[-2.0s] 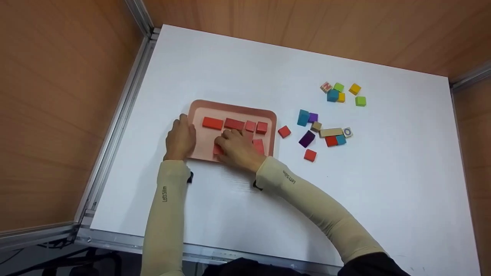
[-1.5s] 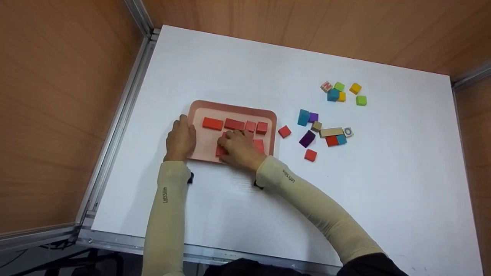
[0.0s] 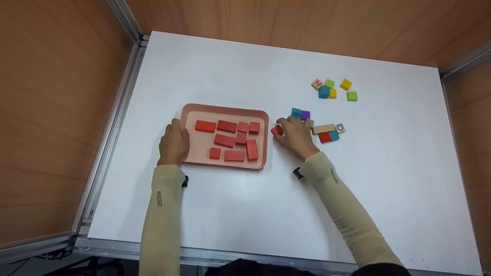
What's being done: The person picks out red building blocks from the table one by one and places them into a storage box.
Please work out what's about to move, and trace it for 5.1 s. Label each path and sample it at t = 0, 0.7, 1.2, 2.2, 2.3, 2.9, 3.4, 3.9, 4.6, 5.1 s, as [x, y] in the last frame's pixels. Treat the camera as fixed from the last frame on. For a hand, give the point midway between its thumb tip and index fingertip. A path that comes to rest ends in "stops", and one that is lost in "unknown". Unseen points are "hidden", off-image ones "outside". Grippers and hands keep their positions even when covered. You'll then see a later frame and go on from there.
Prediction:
red cube block: [277, 130] [277, 121] [232, 128] [204, 141] stops
red cube block: [303, 153] [303, 153] [303, 153] [303, 153] [303, 153] [303, 153] [303, 153] [304, 153] [300, 152] [272, 146]
right hand: [271, 129] [270, 121] [225, 128] [200, 143] [200, 143] [236, 129] [292, 136] [299, 149] [295, 152] [267, 148]

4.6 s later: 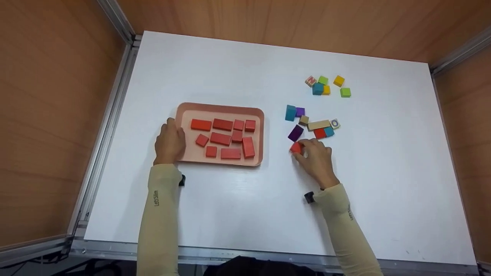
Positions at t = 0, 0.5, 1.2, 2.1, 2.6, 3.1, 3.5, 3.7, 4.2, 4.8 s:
red cube block: [296, 148] [268, 143] [216, 146] [197, 151] stops
red cube block: [320, 133] [320, 133] [320, 133] [320, 133] [320, 133] [320, 133] [319, 133] [319, 133] [318, 136] [291, 120]
right hand: [291, 149] [263, 145] [212, 148] [192, 154] [208, 142] [280, 127] [314, 131] [315, 132] [315, 135] [286, 119]

